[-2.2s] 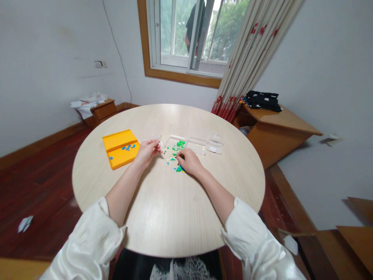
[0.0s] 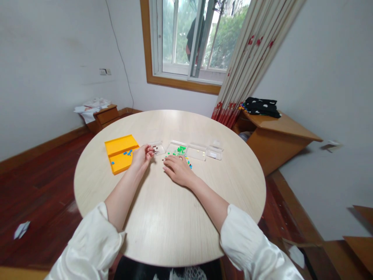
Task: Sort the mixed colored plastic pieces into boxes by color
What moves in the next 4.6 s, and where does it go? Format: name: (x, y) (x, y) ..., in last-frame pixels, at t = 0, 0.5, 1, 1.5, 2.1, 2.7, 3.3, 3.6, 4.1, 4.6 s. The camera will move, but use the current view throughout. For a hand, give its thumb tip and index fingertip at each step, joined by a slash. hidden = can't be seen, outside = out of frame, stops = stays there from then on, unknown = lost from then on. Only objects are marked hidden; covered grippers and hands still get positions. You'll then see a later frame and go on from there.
small brown plastic piece: (163, 160) (163, 164) (166, 162) (172, 157) (172, 157) (160, 146) hidden hidden hidden hidden
left hand: (149, 146)/(149, 146) (152, 146)/(151, 146) (161, 149)/(160, 150) (174, 156)/(171, 162) (175, 157)/(171, 163) (160, 148)/(161, 147) (153, 146)/(153, 146) (152, 146)/(153, 146) (152, 146)/(152, 146) (156, 144)/(154, 149)
right hand: (163, 168)/(162, 166) (163, 170)/(161, 170) (168, 164)/(164, 165) (175, 158)/(173, 160) (174, 158)/(174, 160) (175, 159)/(174, 159) (169, 168)/(167, 159) (168, 169)/(166, 159) (182, 158)/(177, 158) (182, 162)/(181, 165)

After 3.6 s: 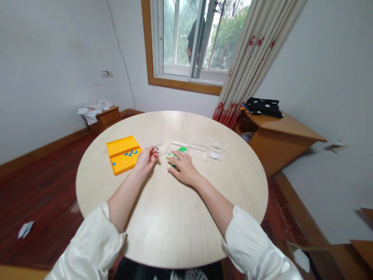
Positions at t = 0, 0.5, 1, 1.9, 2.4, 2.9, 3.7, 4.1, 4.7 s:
small brown plastic piece: hidden (179, 171) (179, 171) (178, 167) (176, 165) (178, 162) (173, 158) (164, 149) (152, 144)
left hand: (153, 147)/(154, 147) (153, 147)/(153, 148) (157, 145)/(155, 150) (158, 147)/(157, 151) (159, 147)/(157, 151) (159, 147)/(158, 151) (177, 158)/(173, 165) (166, 149)/(165, 152) (152, 147)/(150, 146)
right hand: (169, 170)/(167, 160) (183, 159)/(178, 159) (183, 164)/(182, 166) (180, 166)/(178, 167) (179, 167)/(174, 167) (181, 166)/(173, 160) (175, 161)/(172, 150) (181, 159)/(174, 154) (176, 167)/(171, 169)

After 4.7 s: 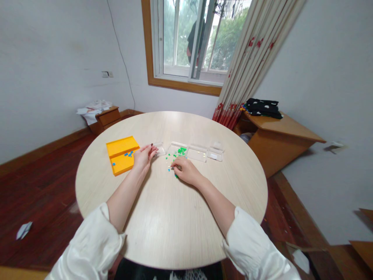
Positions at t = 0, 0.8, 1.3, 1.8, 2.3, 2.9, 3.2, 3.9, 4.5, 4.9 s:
small brown plastic piece: hidden hidden (178, 171) (175, 167) (176, 168) (176, 166) (178, 158) (175, 157) (155, 148) hidden
left hand: (152, 147)/(150, 146) (153, 146)/(152, 146) (165, 151)/(165, 151) (165, 151)/(165, 152) (167, 153)/(166, 153) (170, 154)/(169, 156) (174, 156)/(172, 160) (178, 161)/(174, 163) (155, 148)/(155, 148) (152, 148)/(153, 148)
right hand: (176, 168)/(171, 169) (180, 171)/(180, 172) (180, 171)/(178, 173) (179, 169)/(176, 170) (179, 168)/(176, 170) (178, 166)/(177, 169) (179, 159)/(177, 161) (178, 158)/(174, 159) (188, 157)/(184, 156) (187, 162)/(186, 162)

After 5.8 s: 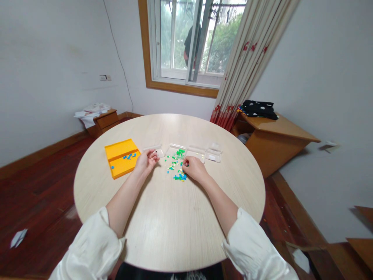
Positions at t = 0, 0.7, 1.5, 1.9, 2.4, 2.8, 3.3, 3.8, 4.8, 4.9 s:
small brown plastic piece: (183, 163) (178, 158) (171, 156) (152, 147) hidden hidden hidden hidden hidden hidden
small brown plastic piece: hidden hidden hidden hidden (186, 172) (186, 169) (181, 164) stops
left hand: (152, 152)/(153, 151) (168, 157)/(169, 158) (172, 157)/(169, 160) (152, 147)/(151, 150) (150, 150)/(150, 150) (150, 150)/(151, 150) (167, 155)/(166, 156) (172, 159)/(171, 161) (175, 161)/(174, 163) (176, 162)/(175, 164)
right hand: (185, 166)/(183, 167) (180, 159)/(176, 159) (180, 160)/(177, 159) (192, 171)/(188, 171) (190, 173)/(186, 174) (189, 171)/(186, 173) (183, 165)/(180, 165) (182, 169)/(177, 166) (178, 164)/(179, 165) (179, 164)/(178, 163)

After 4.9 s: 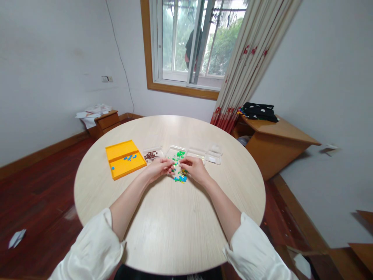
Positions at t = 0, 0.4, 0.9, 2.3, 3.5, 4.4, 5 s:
small brown plastic piece: (180, 164) (178, 164) (177, 164) (157, 151) hidden hidden hidden
small brown plastic piece: hidden hidden hidden hidden (187, 168) (177, 166) (165, 152)
left hand: (176, 162)/(175, 164) (177, 164)/(177, 166) (179, 167)/(178, 168) (155, 152)/(155, 150) (166, 157)/(168, 159) (182, 167)/(178, 172) (167, 153)/(167, 154)
right hand: (179, 165)/(178, 164) (178, 165)/(176, 165) (175, 166)/(177, 166) (194, 163)/(190, 164) (190, 169)/(187, 171) (179, 166)/(178, 168) (192, 165)/(187, 165)

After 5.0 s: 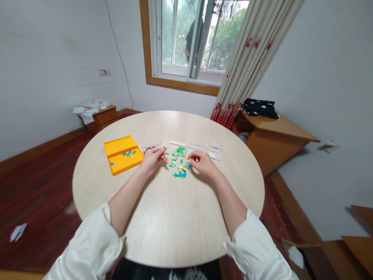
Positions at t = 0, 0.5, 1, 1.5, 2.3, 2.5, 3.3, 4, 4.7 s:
small brown plastic piece: hidden hidden hidden hidden (188, 167) (187, 167) (188, 166) (176, 161) (170, 152)
left hand: (167, 149)/(166, 150) (151, 146)/(153, 145) (152, 147)/(156, 145) (152, 147)/(155, 146) (151, 147)/(155, 145) (152, 147)/(155, 145) (155, 147)/(157, 146) (179, 161)/(178, 167) (169, 154)/(171, 152)
right hand: (192, 161)/(187, 161) (191, 170)/(189, 170) (191, 168)/(188, 169) (191, 168)/(188, 168) (189, 167)/(188, 170) (190, 168)/(187, 170) (190, 168)/(189, 171) (178, 163)/(176, 164) (181, 160)/(177, 159)

